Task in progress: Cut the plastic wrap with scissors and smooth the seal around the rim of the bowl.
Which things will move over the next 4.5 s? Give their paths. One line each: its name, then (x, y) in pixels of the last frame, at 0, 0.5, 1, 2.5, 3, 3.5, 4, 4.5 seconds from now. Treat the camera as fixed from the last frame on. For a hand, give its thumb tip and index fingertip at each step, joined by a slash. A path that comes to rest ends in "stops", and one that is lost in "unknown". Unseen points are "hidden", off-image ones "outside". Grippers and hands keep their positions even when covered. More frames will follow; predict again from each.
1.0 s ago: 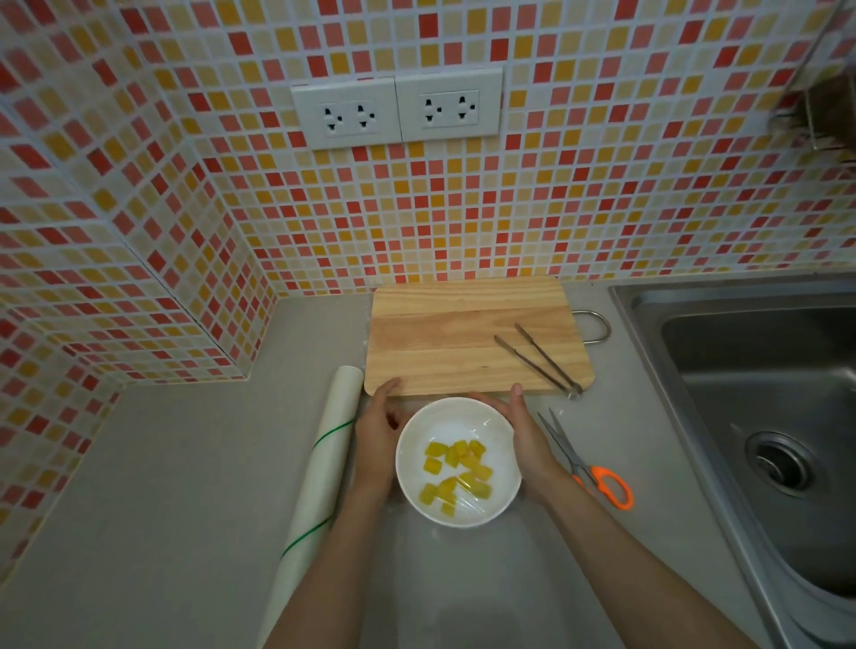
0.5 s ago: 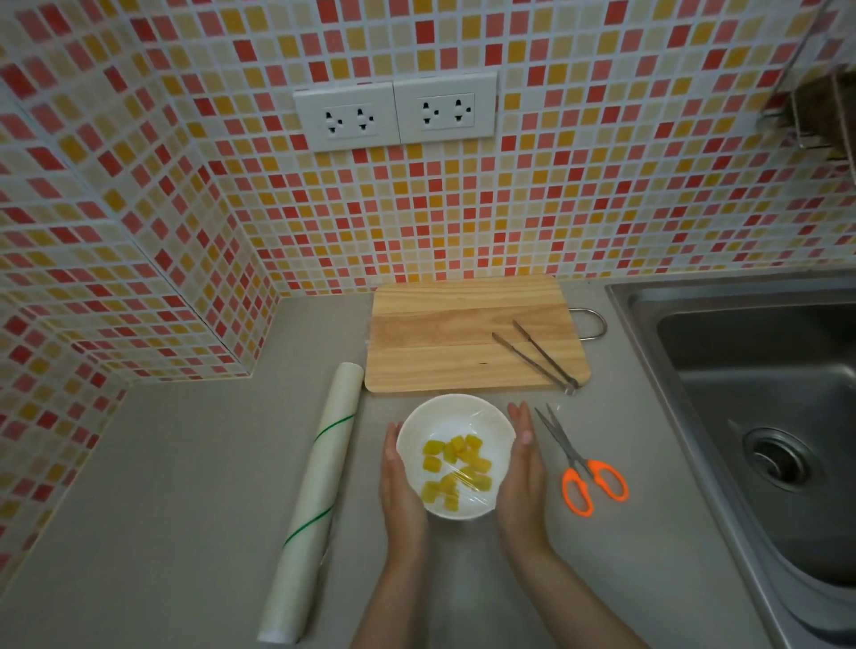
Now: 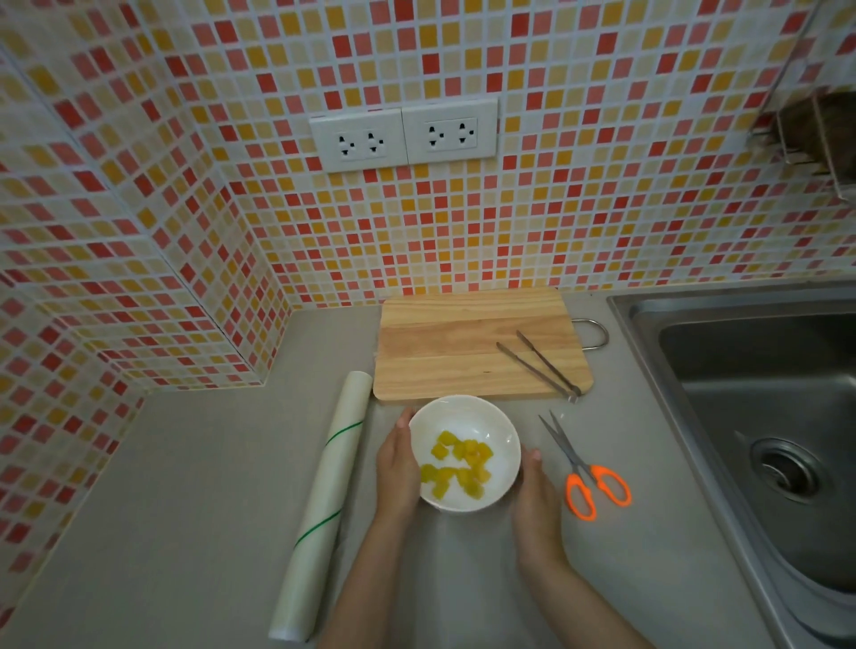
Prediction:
white plastic-wrapped bowl of yellow fruit pieces: (463, 454) (463, 458) (464, 457) (473, 440) stops
left hand: (399, 417)/(409, 400) (400, 440)/(407, 418) (404, 428)/(420, 413) (394, 428)/(401, 412) (404, 402)/(433, 386) (406, 406)/(435, 389) (410, 405)/(432, 389) (411, 406)/(427, 387)
right hand: (534, 445)/(499, 438) (475, 385)/(452, 388) (504, 385)/(466, 391) (534, 408)/(500, 399) (520, 384)/(490, 373) (519, 389)/(494, 376) (516, 390)/(492, 379) (515, 392)/(489, 389)

